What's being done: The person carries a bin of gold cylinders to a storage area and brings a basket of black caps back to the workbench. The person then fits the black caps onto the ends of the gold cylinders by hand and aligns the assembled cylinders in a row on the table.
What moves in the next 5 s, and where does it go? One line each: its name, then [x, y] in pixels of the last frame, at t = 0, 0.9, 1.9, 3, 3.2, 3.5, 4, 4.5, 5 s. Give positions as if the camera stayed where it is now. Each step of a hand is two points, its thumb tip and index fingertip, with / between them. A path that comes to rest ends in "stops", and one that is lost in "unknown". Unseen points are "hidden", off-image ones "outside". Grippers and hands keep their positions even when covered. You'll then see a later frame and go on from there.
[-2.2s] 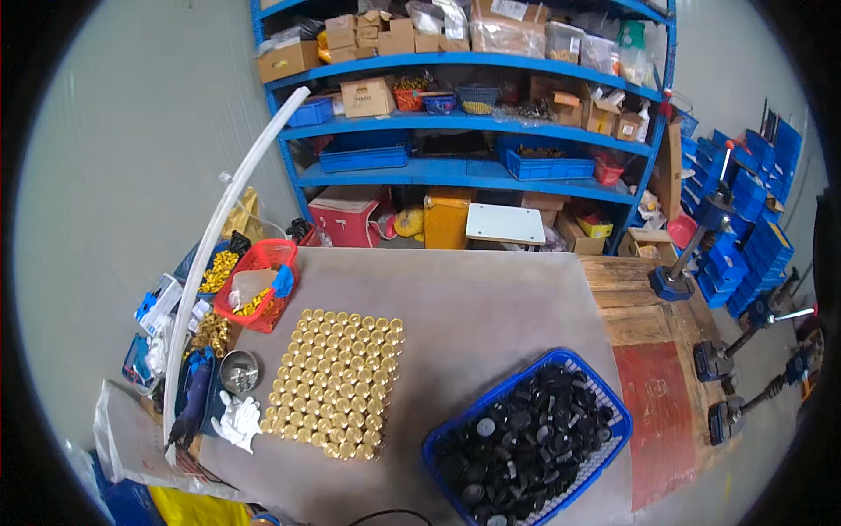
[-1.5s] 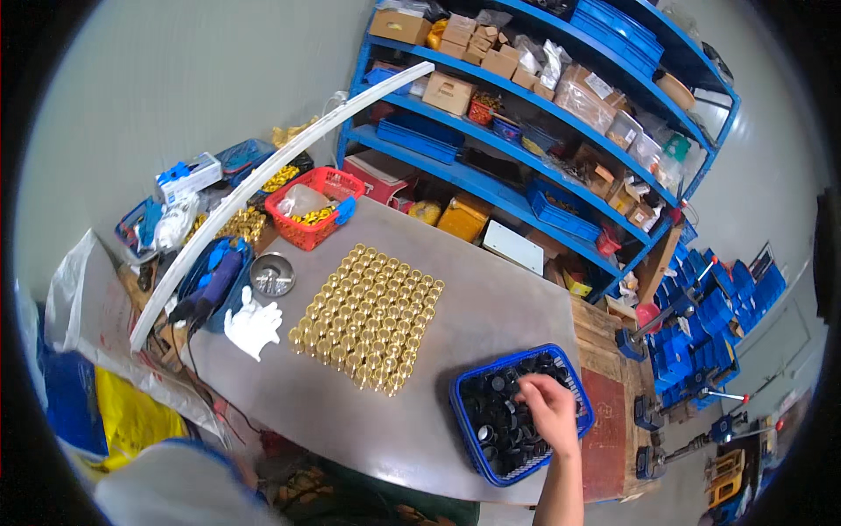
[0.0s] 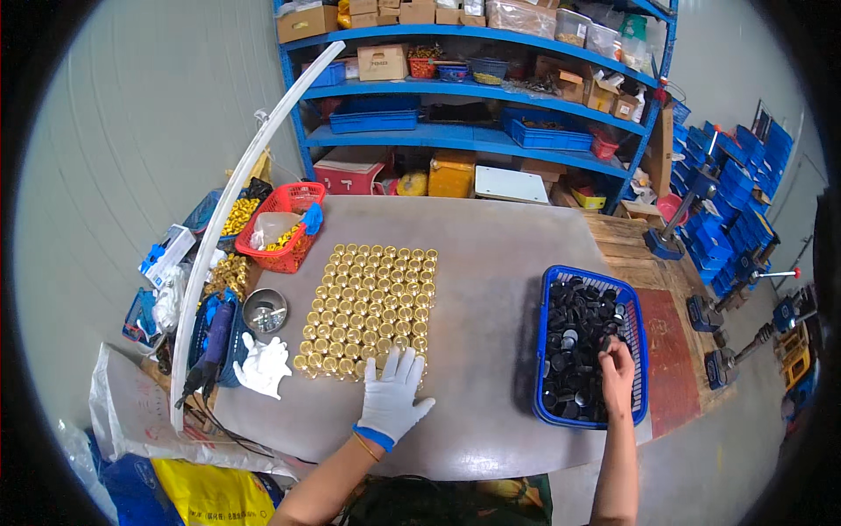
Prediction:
gold cylinder: hidden [480, 449] [493, 445] [496, 434] [495, 433] [493, 433] [494, 435] [497, 439] [505, 439]
black cap: [606, 345] [514, 451] [521, 439] [474, 428] [475, 429] [472, 428] [474, 427] [475, 434] [485, 436]
left hand: [432, 399]/[421, 359] [497, 455]/[497, 435] [506, 450]/[503, 429] [504, 436]/[498, 419] [508, 436]/[500, 419] [506, 439]/[496, 422] [507, 435]/[498, 423] [513, 446]/[504, 427] [518, 449]/[519, 419]
right hand: [600, 355]/[604, 353] [508, 470]/[510, 437] [516, 447]/[517, 433] [525, 450]/[527, 402] [524, 449]/[525, 411] [523, 446]/[525, 416] [526, 451]/[527, 425] [528, 452]/[532, 428] [534, 420]/[523, 455]

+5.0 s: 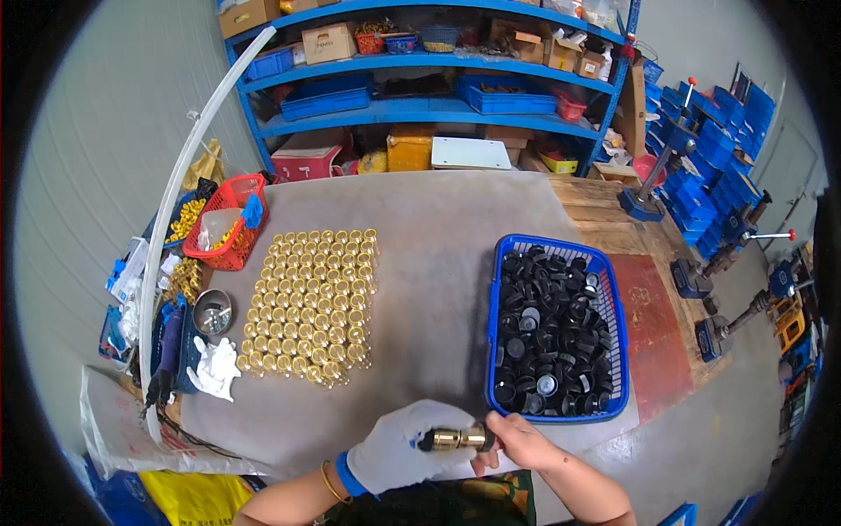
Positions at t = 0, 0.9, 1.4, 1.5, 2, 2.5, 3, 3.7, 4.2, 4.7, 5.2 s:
black waist bag: hidden hidden hidden hidden [463, 488] [722, 344] [697, 321] [659, 363] [636, 368] [632, 352] [632, 352]
gold cylinder: [457, 438] [433, 234] hidden hidden hidden [434, 232] stops
black cap: [426, 439] [432, 223] stops
left hand: [464, 454]/[461, 421] [444, 241]/[433, 214] [450, 204]/[440, 183] [468, 209]/[460, 190] [586, 126]/[585, 118] [708, 267]/[712, 260] [713, 234]/[699, 218] [650, 299]/[649, 305] [642, 366]/[623, 344] [395, 349]/[394, 332] [374, 378]/[347, 331]
right hand: [485, 419]/[477, 457] [486, 422]/[485, 397] [384, 517]/[365, 489] [372, 520]/[353, 493] outside/[421, 479] [815, 219]/[809, 240] [763, 272]/[759, 278] [624, 428]/[637, 442] [615, 409]/[645, 385] [613, 386]/[622, 386] [568, 355]/[578, 355]

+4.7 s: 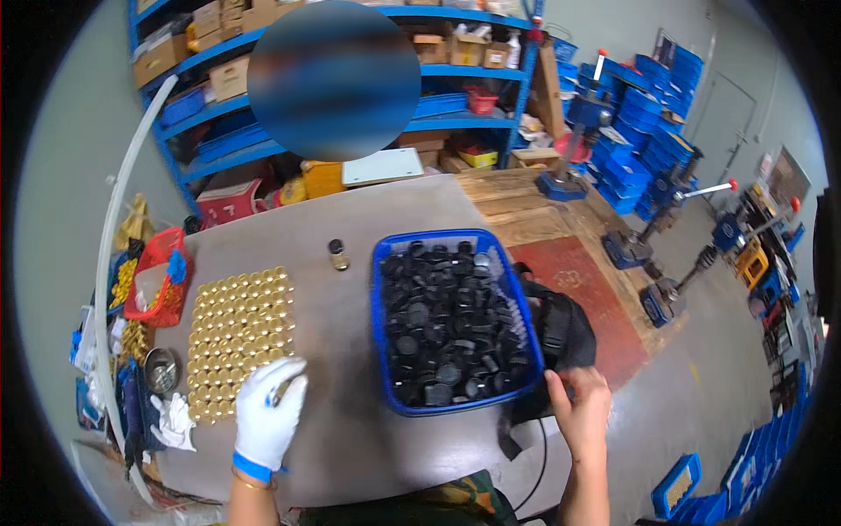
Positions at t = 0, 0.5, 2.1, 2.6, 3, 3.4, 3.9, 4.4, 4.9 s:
gold cylinder: hidden hidden [387, 470] [391, 473] [403, 476] [396, 461] [385, 447] [385, 457] [388, 458]
black cap: hidden [491, 347] [409, 473] [417, 469] [429, 471] [398, 453] [358, 451] [356, 462] [360, 461]
black cap: hidden hidden hidden hidden hidden [458, 386] [419, 443] [418, 452] [413, 457]
left hand: [302, 384]/[298, 369] [306, 410]/[272, 369] [397, 477]/[396, 467] [403, 480]/[398, 462] [415, 488]/[402, 466] [406, 465]/[390, 435] [395, 453]/[381, 437] [399, 467]/[377, 449] [400, 465]/[382, 448]
right hand: [542, 382]/[553, 380] [486, 360]/[496, 358] [416, 486]/[404, 462] [418, 486]/[413, 461] [417, 474]/[432, 469] [455, 386]/[453, 373] [419, 457]/[407, 424] [419, 474]/[407, 439] [410, 475]/[406, 444]

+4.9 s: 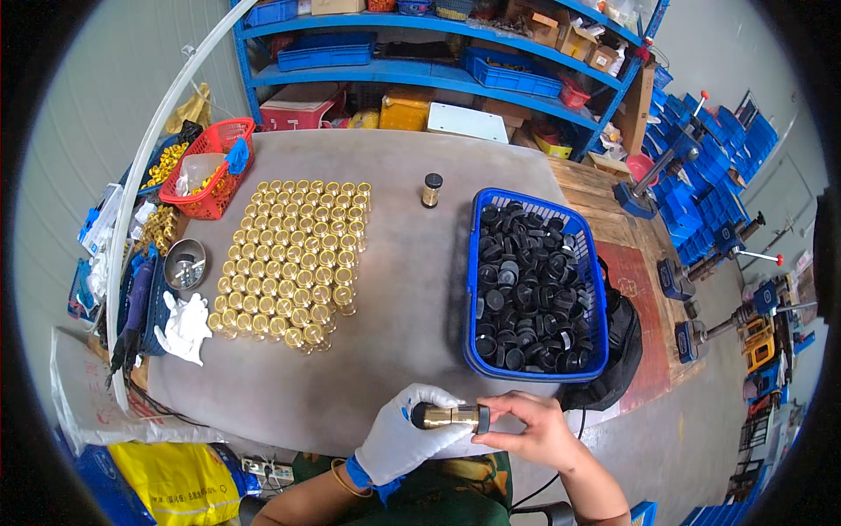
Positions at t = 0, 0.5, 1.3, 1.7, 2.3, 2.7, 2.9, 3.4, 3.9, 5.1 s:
gold cylinder: [451, 417] [456, 417] [427, 214] [431, 206] stops
gold cylinder: hidden hidden hidden hidden [405, 359] [442, 394] [438, 395] [443, 401] [455, 411] [451, 388]
black cap: [420, 416] [425, 415] [428, 204] [433, 193] stops
black cap: hidden hidden hidden [505, 291] [460, 375] [478, 395] [474, 398] [479, 404] [487, 412] [423, 385]
left hand: [464, 426]/[448, 404] [471, 430]/[459, 404] [436, 216]/[410, 175] [379, 262]/[357, 213] [404, 364]/[396, 351] [452, 400]/[448, 381] [452, 407]/[443, 391] [458, 413]/[452, 397] [466, 431]/[460, 400] [462, 395]/[450, 378]
right hand: [475, 439]/[479, 404] [483, 420]/[494, 415] [487, 320]/[499, 297] [497, 308]/[511, 287] [453, 402]/[456, 361] [470, 418]/[473, 382] [468, 419]/[472, 384] [475, 420]/[478, 391] [482, 413]/[487, 422] [477, 415]/[484, 376]

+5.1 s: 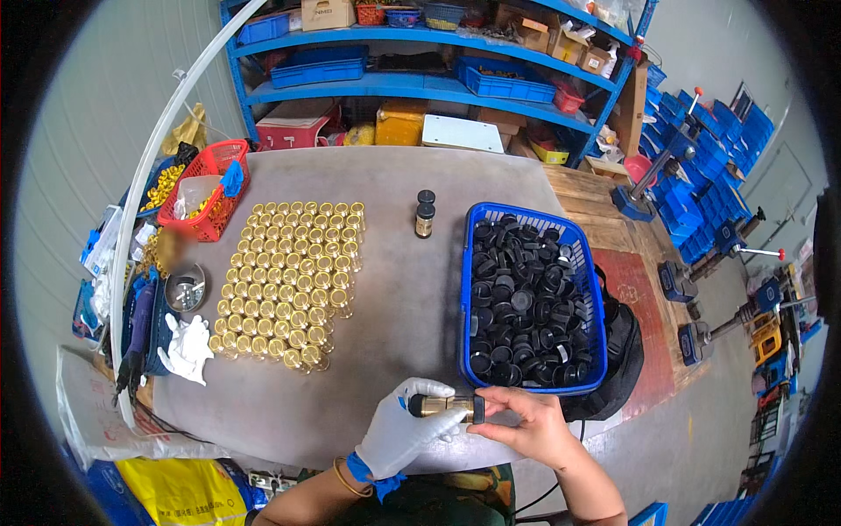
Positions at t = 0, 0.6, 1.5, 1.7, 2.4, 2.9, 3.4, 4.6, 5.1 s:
gold cylinder: [445, 406] [453, 417] [435, 331] [417, 255] [427, 239] stops
gold cylinder: hidden hidden hidden hidden hidden [423, 375] [435, 417] [438, 403] [436, 413]
black cap: [417, 405] [421, 417] [414, 333] [418, 242] [429, 225] stops
black cap: [478, 409] [484, 416] [458, 327] hidden hidden hidden hidden hidden hidden
black cap: hidden hidden hidden hidden [528, 292] [454, 399] [469, 420] [408, 399] [407, 411]
black cap: hidden hidden hidden hidden hidden hidden hidden [484, 368] [471, 409]
left hand: [458, 412]/[445, 396] [464, 425]/[451, 405] [443, 337]/[424, 293] [432, 256]/[399, 208] [363, 329]/[340, 270] [420, 371]/[414, 367] [449, 426]/[445, 407] [454, 409]/[438, 379] [448, 423]/[436, 401]
right hand: [472, 432]/[478, 393] [469, 441]/[470, 405] [504, 334]/[506, 318] [520, 323]/[523, 292] [521, 305]/[528, 285] [457, 422]/[460, 382] [465, 440]/[466, 405] [494, 374]/[491, 351] [475, 434]/[468, 382]

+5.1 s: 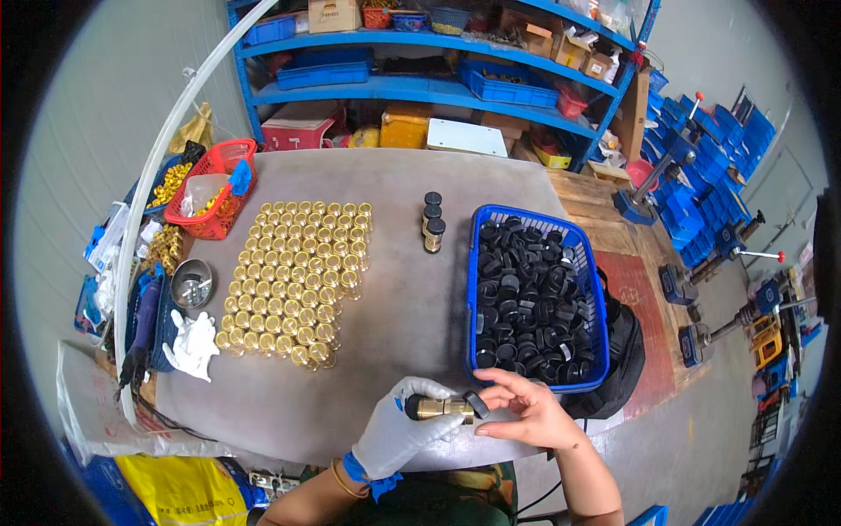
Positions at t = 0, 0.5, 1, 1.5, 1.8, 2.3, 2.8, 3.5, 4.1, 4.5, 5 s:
gold cylinder: [443, 409] [445, 411] [443, 413] [445, 417] [445, 421] [444, 419] [447, 421] [435, 257] stops
gold cylinder: hidden hidden hidden hidden hidden hidden hidden hidden hidden [427, 365] [435, 410]
black cap: [414, 406] [415, 409] [416, 407] [415, 413] [415, 418] [411, 417] [414, 418] [436, 247] [436, 240] stops
black cap: [477, 405] [477, 413] [472, 421] [477, 425] [479, 425] [479, 421] [481, 426] hidden hidden hidden hidden
black cap: hidden hidden hidden hidden hidden hidden hidden hidden [524, 283] [463, 380] [468, 412]
left hand: [455, 418]/[443, 397] [457, 420]/[442, 399] [454, 417]/[443, 405] [457, 425]/[445, 409] [458, 423]/[447, 407] [455, 424]/[442, 408] [462, 432]/[450, 412] [437, 263]/[414, 217] [367, 305]/[361, 253] [426, 363]/[418, 353] [448, 413]/[445, 399]
right hand: [481, 429]/[475, 378] [478, 434]/[478, 396] [477, 439]/[470, 416] [472, 444]/[477, 409] [476, 445]/[477, 409] [468, 446]/[475, 406] [470, 431]/[485, 414] [511, 306]/[515, 296] [526, 280]/[526, 265] [470, 403]/[456, 359] [463, 436]/[462, 396]

